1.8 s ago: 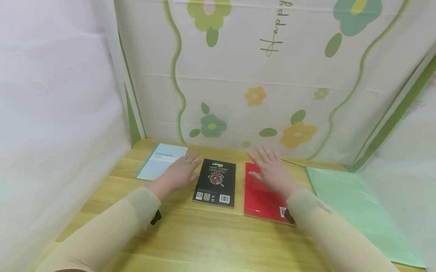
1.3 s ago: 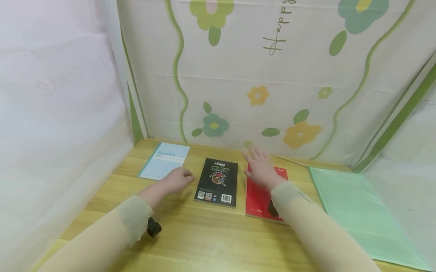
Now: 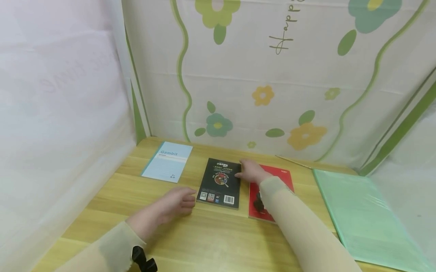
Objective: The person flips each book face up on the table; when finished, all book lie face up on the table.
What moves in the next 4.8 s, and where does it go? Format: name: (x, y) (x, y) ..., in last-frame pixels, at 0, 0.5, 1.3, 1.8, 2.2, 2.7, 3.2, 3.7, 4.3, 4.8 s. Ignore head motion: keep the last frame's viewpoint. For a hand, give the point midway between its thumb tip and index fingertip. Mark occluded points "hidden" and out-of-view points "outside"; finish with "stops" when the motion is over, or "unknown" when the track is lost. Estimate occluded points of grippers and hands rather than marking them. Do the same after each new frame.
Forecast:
right hand: (237, 169) (237, 169) (236, 170) (236, 171) (236, 171) (236, 169) (236, 168) (239, 158) (240, 157) (242, 155)

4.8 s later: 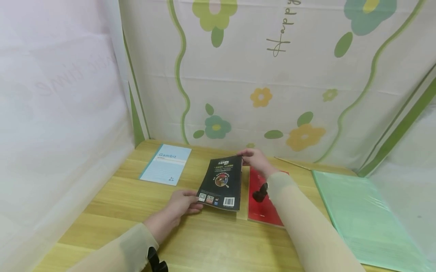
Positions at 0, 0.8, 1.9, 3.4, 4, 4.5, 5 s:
left hand: (198, 200) (202, 201) (209, 210) (216, 213) (217, 207) (216, 210) (222, 217)
right hand: (241, 156) (238, 153) (239, 153) (237, 147) (236, 146) (235, 146) (231, 147)

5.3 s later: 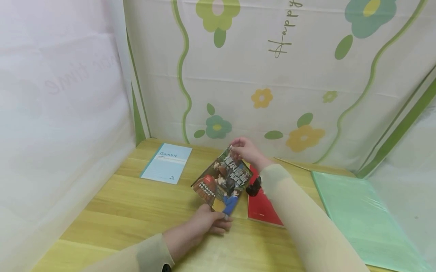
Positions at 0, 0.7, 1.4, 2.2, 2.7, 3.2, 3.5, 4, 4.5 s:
left hand: (227, 217) (230, 218) (232, 213) (233, 211) (232, 212) (224, 202) (203, 182) (196, 185) (196, 187)
right hand: (231, 147) (223, 149) (218, 145) (217, 148) (214, 152) (216, 152) (214, 158) (216, 159) (218, 161)

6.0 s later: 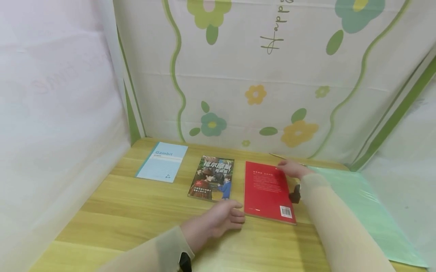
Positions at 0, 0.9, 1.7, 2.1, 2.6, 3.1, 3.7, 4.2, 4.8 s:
left hand: (239, 207) (242, 206) (242, 205) (239, 206) (245, 208) (246, 208) (249, 209) stops

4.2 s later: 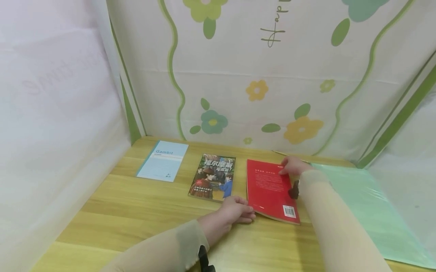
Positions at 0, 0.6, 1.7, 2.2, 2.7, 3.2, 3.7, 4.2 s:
red book: (270, 190) (271, 191) (272, 196) (273, 193) (276, 190) (278, 189) (278, 187) (278, 185)
left hand: (251, 209) (251, 212) stops
right hand: (282, 171) (289, 166) (290, 165) (292, 160) (292, 154) (295, 152) (293, 146) (292, 143)

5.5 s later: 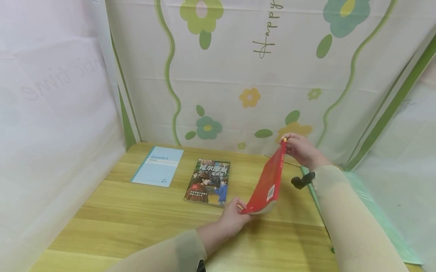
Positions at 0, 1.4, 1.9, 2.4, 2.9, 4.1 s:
red book: (268, 182) (262, 180) (264, 184) (266, 188) (268, 191) (269, 192)
left hand: (250, 216) (267, 222) (276, 226) (282, 230) (290, 232) (301, 229)
right hand: (283, 142) (275, 140) (271, 143) (268, 147) (264, 150) (254, 158)

